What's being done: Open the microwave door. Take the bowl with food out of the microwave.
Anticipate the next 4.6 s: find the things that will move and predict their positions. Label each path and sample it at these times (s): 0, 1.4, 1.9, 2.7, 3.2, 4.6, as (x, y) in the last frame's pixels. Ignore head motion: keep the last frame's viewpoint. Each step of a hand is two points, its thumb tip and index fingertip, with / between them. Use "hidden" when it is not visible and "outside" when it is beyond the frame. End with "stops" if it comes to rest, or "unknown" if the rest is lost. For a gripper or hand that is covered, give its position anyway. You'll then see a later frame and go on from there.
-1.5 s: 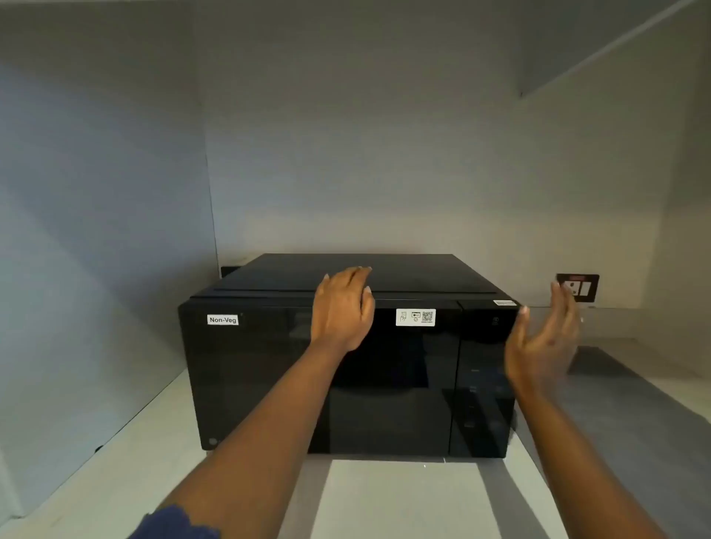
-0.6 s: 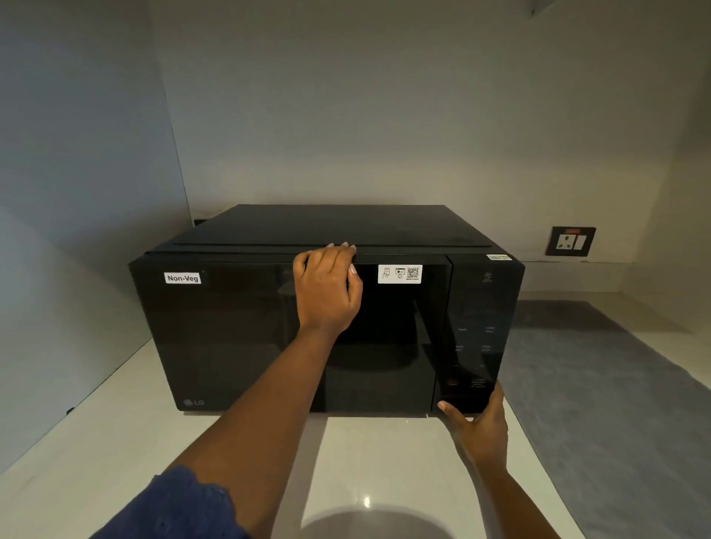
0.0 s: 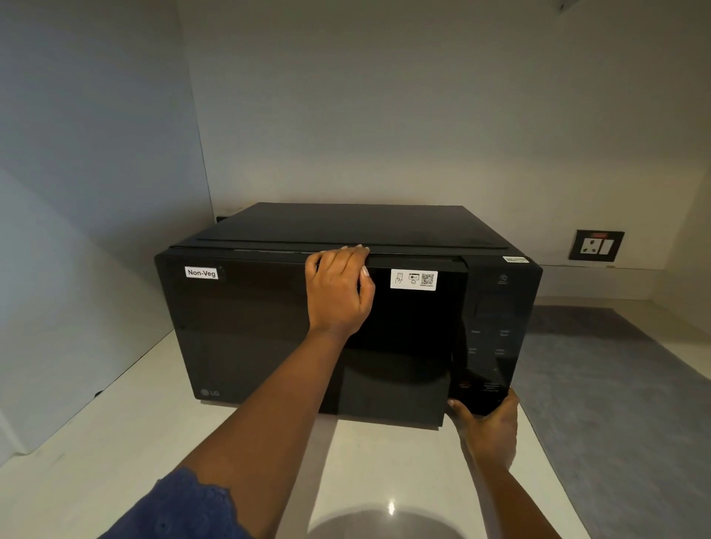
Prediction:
black microwave door: (313, 340) (279, 424) (191, 488) (85, 496) (76, 434) (76, 434)
glass bowl of orange food: hidden hidden (311, 339) (311, 339) (311, 339) (330, 313)
left hand: (363, 269)/(364, 254) (269, 321)/(304, 312) (164, 367)/(177, 353) (11, 418)/(29, 356) (244, 336)/(247, 342) (290, 312)/(301, 310)
right hand: (447, 399)/(496, 387) (379, 395)/(349, 363) outside/(15, 531) outside (289, 392)/(272, 376) (346, 307)/(344, 309)

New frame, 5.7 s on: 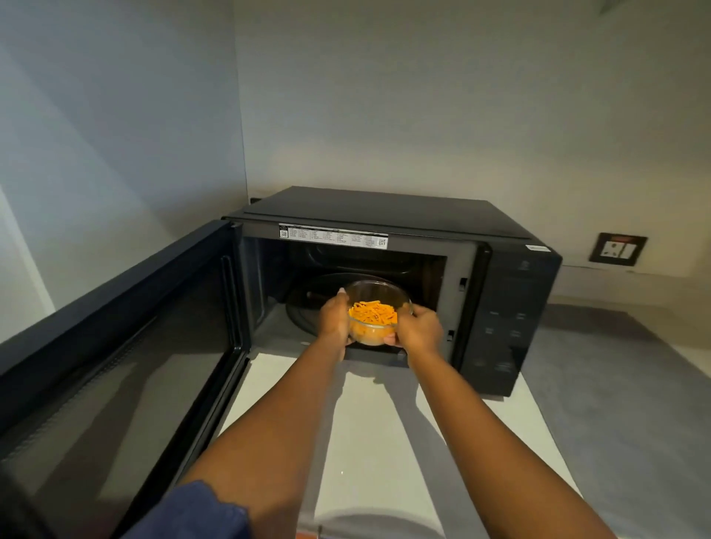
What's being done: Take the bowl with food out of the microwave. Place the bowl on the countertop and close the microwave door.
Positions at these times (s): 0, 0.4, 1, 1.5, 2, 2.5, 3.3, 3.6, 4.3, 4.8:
black microwave door: (128, 383) (128, 383) (128, 383) (128, 383) (128, 383) (128, 383) (128, 383) (128, 383) (155, 406) (289, 397)
glass bowl of orange food: (373, 316) (435, 345) (589, 407) (656, 429) (647, 419) (615, 405) (652, 422) stops
left hand: (343, 292)/(355, 298) (400, 311)/(414, 322) (545, 371)/(547, 380) (607, 396)/(623, 414) (605, 388)/(607, 398) (584, 389)/(577, 386) (464, 336)/(458, 341) (307, 261)/(297, 248) (134, 268)/(159, 257) (243, 268)/(220, 262)
right hand: (406, 305)/(397, 303) (483, 331)/(472, 333) (652, 402)/(623, 407) (707, 424)/(685, 422) (695, 423)/(682, 413) (665, 410)/(655, 404) (531, 324)/(514, 307) (358, 312)/(336, 301) (87, 332)/(50, 308) (216, 293)/(210, 309)

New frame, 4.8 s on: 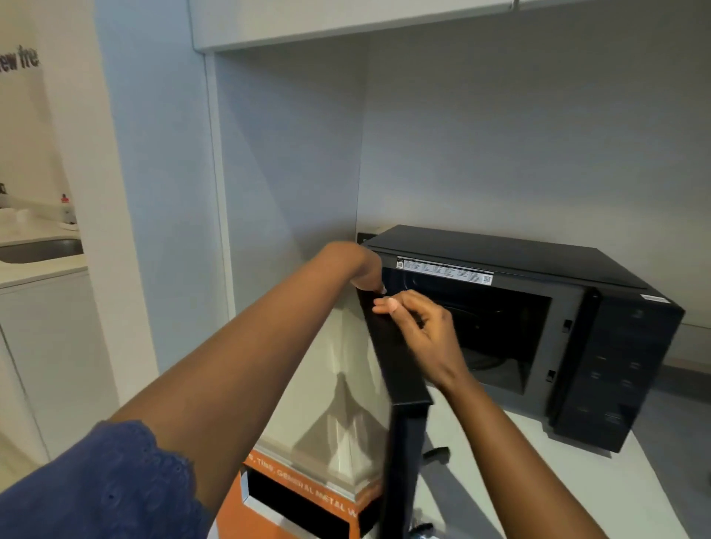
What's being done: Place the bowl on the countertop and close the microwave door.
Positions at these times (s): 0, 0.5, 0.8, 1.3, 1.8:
black microwave door: (389, 406) (464, 365) (467, 346) (466, 328) (463, 326)
left hand: (383, 288)/(362, 282) (456, 276)/(443, 279) (514, 292)/(494, 259) (512, 316)/(490, 261) (514, 311)/(491, 263)
right hand: (382, 301)/(370, 312) (497, 328)/(471, 293) (517, 340)/(523, 270) (523, 323)/(534, 267) (523, 317)/(535, 267)

